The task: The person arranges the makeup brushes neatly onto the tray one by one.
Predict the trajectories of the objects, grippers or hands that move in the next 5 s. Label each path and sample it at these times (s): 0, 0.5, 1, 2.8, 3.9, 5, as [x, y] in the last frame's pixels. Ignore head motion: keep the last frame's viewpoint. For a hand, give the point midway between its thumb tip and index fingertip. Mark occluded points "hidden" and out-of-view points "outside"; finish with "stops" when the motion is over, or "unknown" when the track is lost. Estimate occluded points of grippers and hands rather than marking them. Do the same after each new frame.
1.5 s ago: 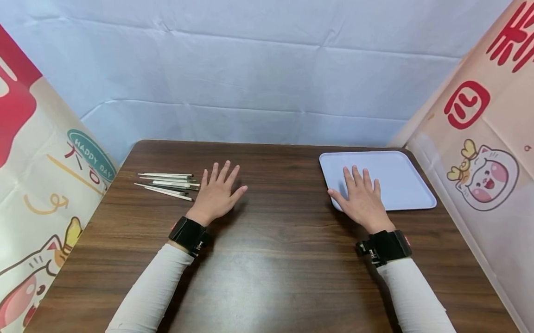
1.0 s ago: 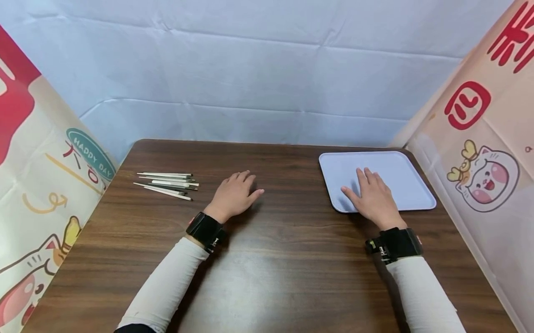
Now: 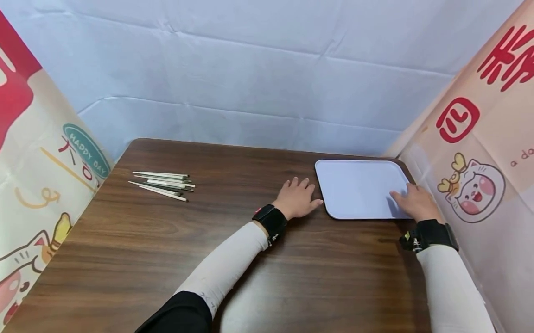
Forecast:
pale blue plastic tray: [365, 190] [366, 190] [366, 190] [303, 199] [269, 208] [269, 207]
left hand: [323, 193] [333, 195] [330, 205] [254, 213] [216, 224] [196, 201]
right hand: [407, 188] [416, 195] [421, 201] [362, 216] [328, 226] [327, 225]

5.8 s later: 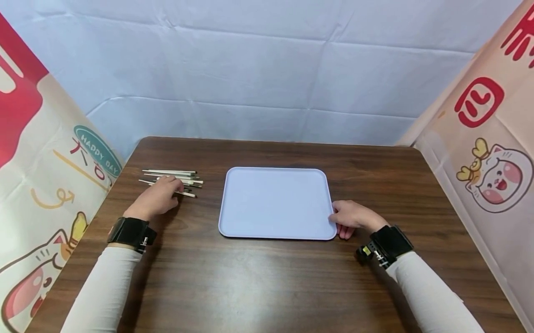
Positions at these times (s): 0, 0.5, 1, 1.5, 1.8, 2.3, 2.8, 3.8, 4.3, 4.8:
white makeup brush with small tip: [175, 191] [174, 192] [173, 201] [181, 203] [198, 200] [225, 199] [252, 199] [299, 201] [309, 201] [317, 201]
left hand: [185, 195] [184, 195] [185, 200] [195, 198] [211, 193] [236, 191] [262, 192] [306, 197] [318, 196] [326, 193]

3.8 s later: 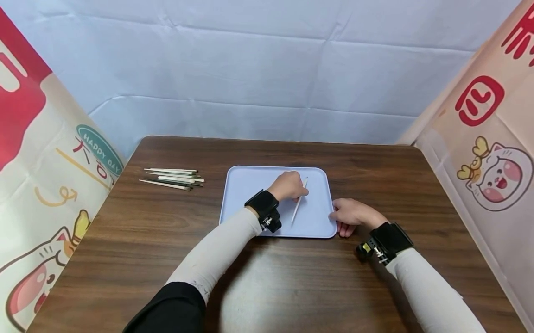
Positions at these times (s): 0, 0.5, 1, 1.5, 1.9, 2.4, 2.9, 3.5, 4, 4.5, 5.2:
white makeup brush with small tip: [300, 200] [310, 200] [318, 200] [322, 200] stops
left hand: [307, 195] [319, 194] [326, 192] [327, 185] [328, 190] [324, 186] [300, 181] [240, 170] [202, 172] [182, 182] [177, 190]

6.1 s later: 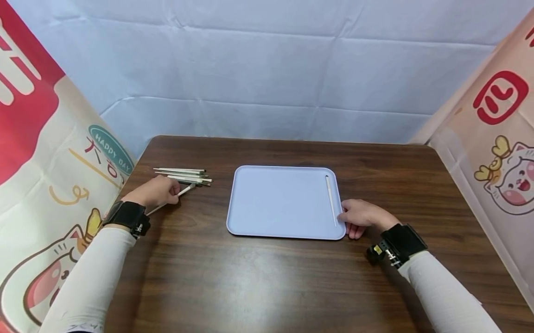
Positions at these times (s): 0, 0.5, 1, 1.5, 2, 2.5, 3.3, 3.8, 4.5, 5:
white makeup brush with tan bristles: [172, 199] [176, 195] [185, 192] [200, 191] [215, 190] [231, 189] [259, 189] [276, 192] [295, 196] [310, 197]
left hand: [184, 196] [190, 190] [198, 187] [213, 184] [228, 184] [245, 184] [271, 185] [286, 189] [306, 190] [318, 191]

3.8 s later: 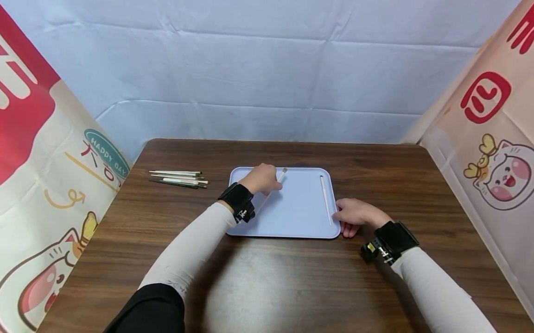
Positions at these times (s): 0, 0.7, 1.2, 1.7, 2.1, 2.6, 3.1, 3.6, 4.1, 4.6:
white makeup brush with tan bristles: [271, 192] [291, 196] [305, 196] [312, 197] [315, 198] stops
left hand: [282, 189] [301, 190] [313, 190] [321, 189] [323, 189] [324, 191] [324, 194] [324, 193] [316, 188] [296, 177]

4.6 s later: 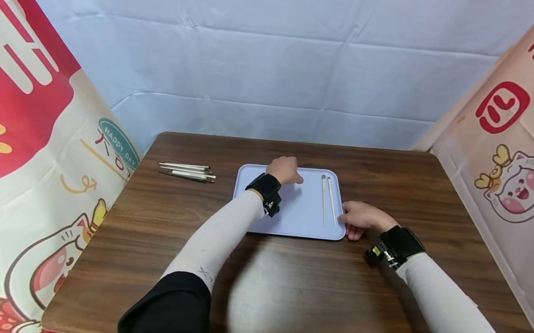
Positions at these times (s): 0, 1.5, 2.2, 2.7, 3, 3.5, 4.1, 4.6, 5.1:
black makeup brush: [183, 177] [183, 177] [183, 177] [183, 177] [183, 177] [183, 180] [182, 185] [187, 183] [196, 179]
left hand: [304, 177] [211, 165] [197, 177] [196, 182] [194, 182] [192, 183] [189, 187] [194, 183] [209, 178]

